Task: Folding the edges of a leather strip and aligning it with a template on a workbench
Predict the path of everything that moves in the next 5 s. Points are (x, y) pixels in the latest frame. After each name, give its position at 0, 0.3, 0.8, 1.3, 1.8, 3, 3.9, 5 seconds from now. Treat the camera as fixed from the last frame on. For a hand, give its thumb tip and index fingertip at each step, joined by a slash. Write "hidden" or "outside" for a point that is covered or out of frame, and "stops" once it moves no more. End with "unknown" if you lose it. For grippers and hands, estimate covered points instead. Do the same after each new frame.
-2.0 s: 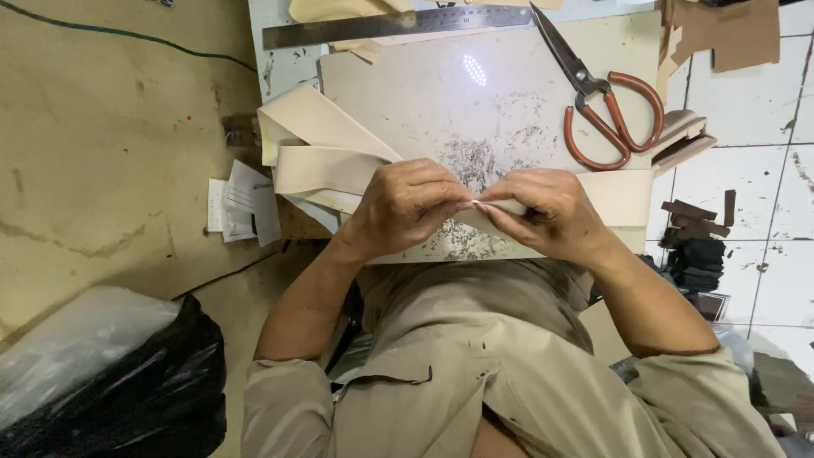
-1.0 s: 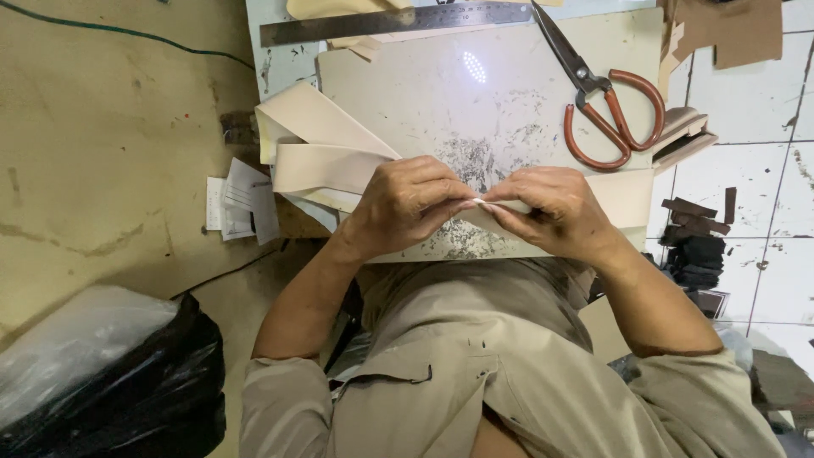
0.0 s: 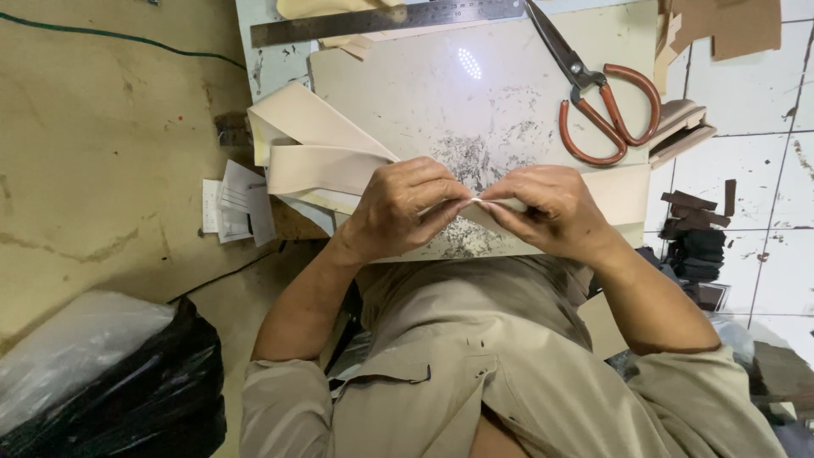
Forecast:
long beige leather strip: (474, 206) (470, 206) (451, 202) (434, 193) (387, 191) (438, 203) (447, 206) (457, 208)
left hand: (469, 201)/(469, 199) (465, 202)/(466, 200) (443, 201)/(442, 195) (393, 175)/(382, 175) (365, 181)/(364, 182) (431, 195)/(433, 190) (435, 197)/(436, 197) (450, 200)/(450, 198)
right hand: (485, 201)/(479, 200) (478, 201)/(470, 199) (469, 201)/(463, 196) (517, 229)/(506, 174) (409, 192)/(405, 133) (447, 197)/(442, 190) (461, 198)/(454, 191) (468, 204)/(465, 200)

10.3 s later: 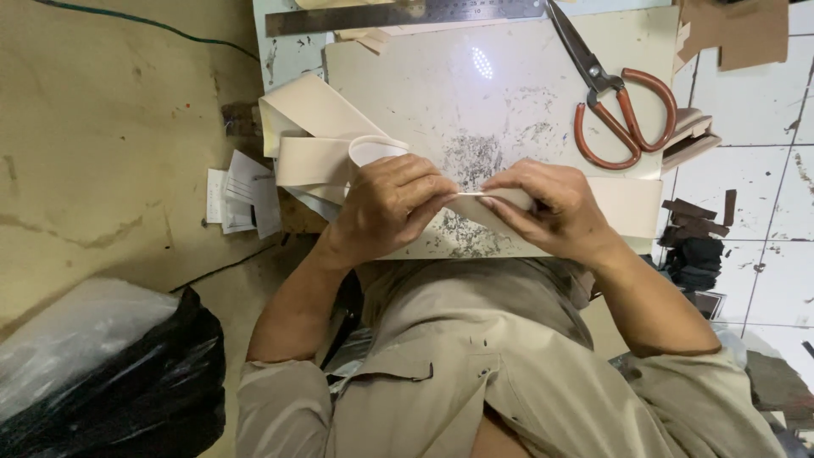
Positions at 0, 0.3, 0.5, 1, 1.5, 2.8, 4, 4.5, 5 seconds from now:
long beige leather strip: (468, 204) (466, 204) (472, 203) (479, 202) (480, 206) (467, 207) (481, 205) stops
left hand: (455, 193)/(455, 193) (451, 190)/(452, 188) (459, 196)/(462, 185) (468, 194)/(472, 188) (473, 199)/(474, 195) (455, 194)/(453, 193) (473, 194)/(476, 190) (476, 196)/(477, 192) (479, 197)/(481, 196)

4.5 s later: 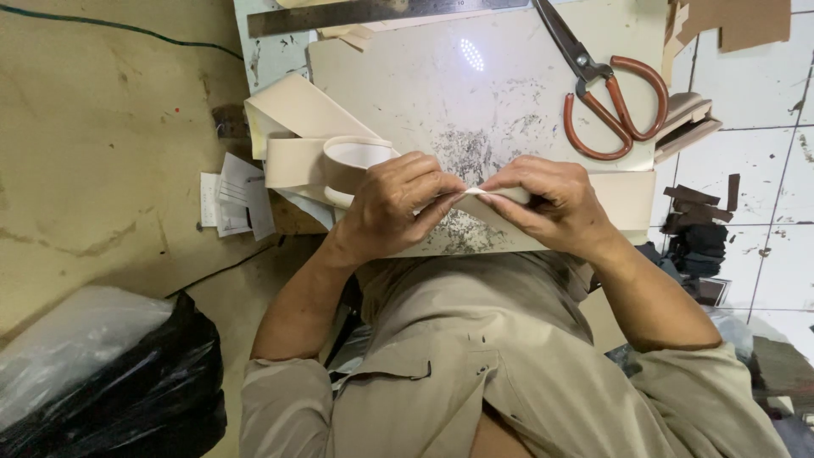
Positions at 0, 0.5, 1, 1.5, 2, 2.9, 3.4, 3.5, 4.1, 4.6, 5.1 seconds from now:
long beige leather strip: (471, 201) (473, 204) (467, 204) (440, 200) (426, 191) (445, 199) (446, 202) (446, 202) (447, 202) (448, 201) (456, 199)
left hand: (464, 193)/(465, 189) (466, 194)/(469, 192) (462, 195)/(463, 193) (416, 184)/(416, 182) (413, 188)/(411, 179) (433, 192)/(433, 189) (435, 197)/(436, 192) (435, 197)/(436, 192) (442, 199)/(444, 194) (434, 190)/(434, 188) (447, 191)/(448, 186)
right hand: (484, 196)/(477, 190) (484, 199)/(477, 194) (480, 197)/(475, 194) (477, 194)/(472, 178) (441, 188)/(433, 173) (459, 195)/(454, 188) (458, 198)/(453, 191) (458, 199)/(455, 193) (452, 199)/(447, 196) (466, 196)/(458, 187) (470, 193)/(464, 184)

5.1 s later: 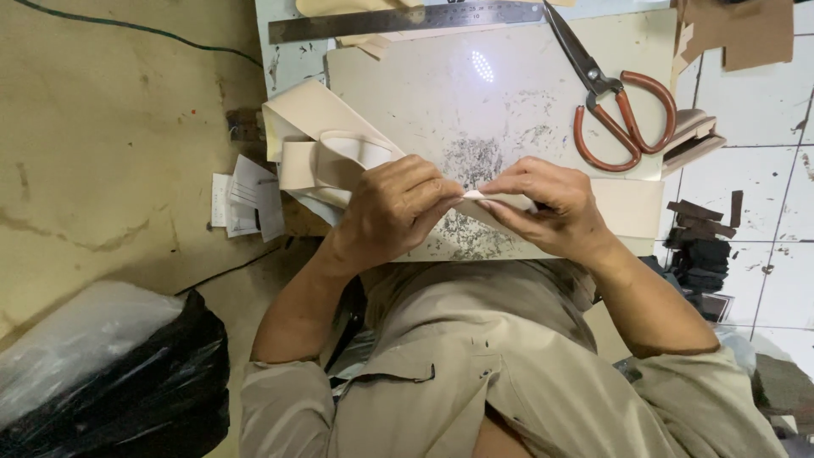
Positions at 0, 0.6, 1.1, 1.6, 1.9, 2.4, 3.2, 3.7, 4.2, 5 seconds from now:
long beige leather strip: (469, 204) (475, 206) (474, 208) (478, 206) (481, 208) (483, 205) (486, 207) (479, 205) (449, 204) (463, 205)
left hand: (460, 196)/(461, 191) (470, 202)/(472, 195) (468, 200)/(471, 198) (469, 202)/(470, 198) (474, 200)/(474, 198) (474, 199)/(475, 194) (481, 204)/(484, 200) (466, 202)/(466, 202) (424, 176)/(418, 180) (457, 194)/(455, 179)
right hand: (483, 199)/(477, 189) (482, 203)/(478, 199) (481, 206)/(475, 197) (490, 201)/(485, 197) (490, 203)/(487, 201) (495, 202)/(491, 191) (495, 205)/(490, 200) (494, 202)/(487, 200) (488, 188)/(484, 189) (461, 181)/(458, 182)

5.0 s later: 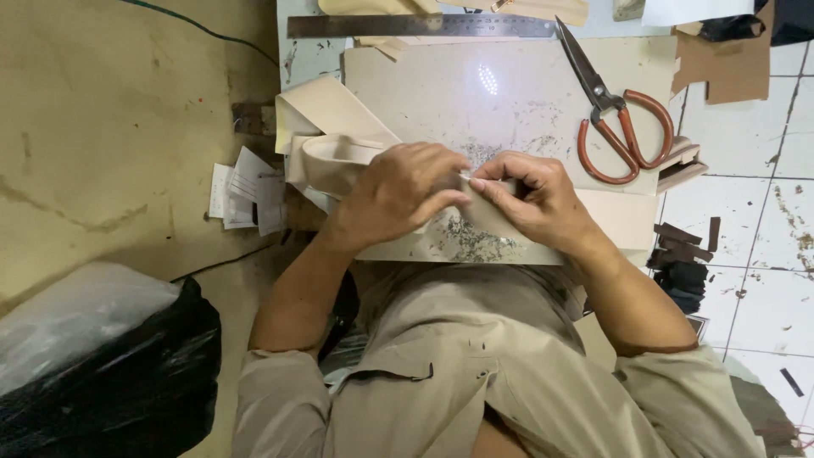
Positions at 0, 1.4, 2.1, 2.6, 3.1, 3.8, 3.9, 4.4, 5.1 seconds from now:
long beige leather strip: (473, 206) (481, 192) (488, 195) stops
left hand: (468, 195)/(466, 181) (474, 180)/(477, 179) (486, 193)/(487, 188) (479, 188)/(477, 188) (485, 196)/(485, 193) (476, 194)/(477, 194) (480, 195)/(481, 198) (474, 192)/(477, 193) (473, 192)/(477, 193)
right hand: (472, 182)/(470, 184) (488, 188)/(487, 177) (493, 194)/(488, 191) (498, 194)/(494, 187) (493, 199)/(489, 193) (492, 199)/(487, 196) (489, 201)/(484, 198) (494, 199)/(488, 193) (499, 197)/(497, 186)

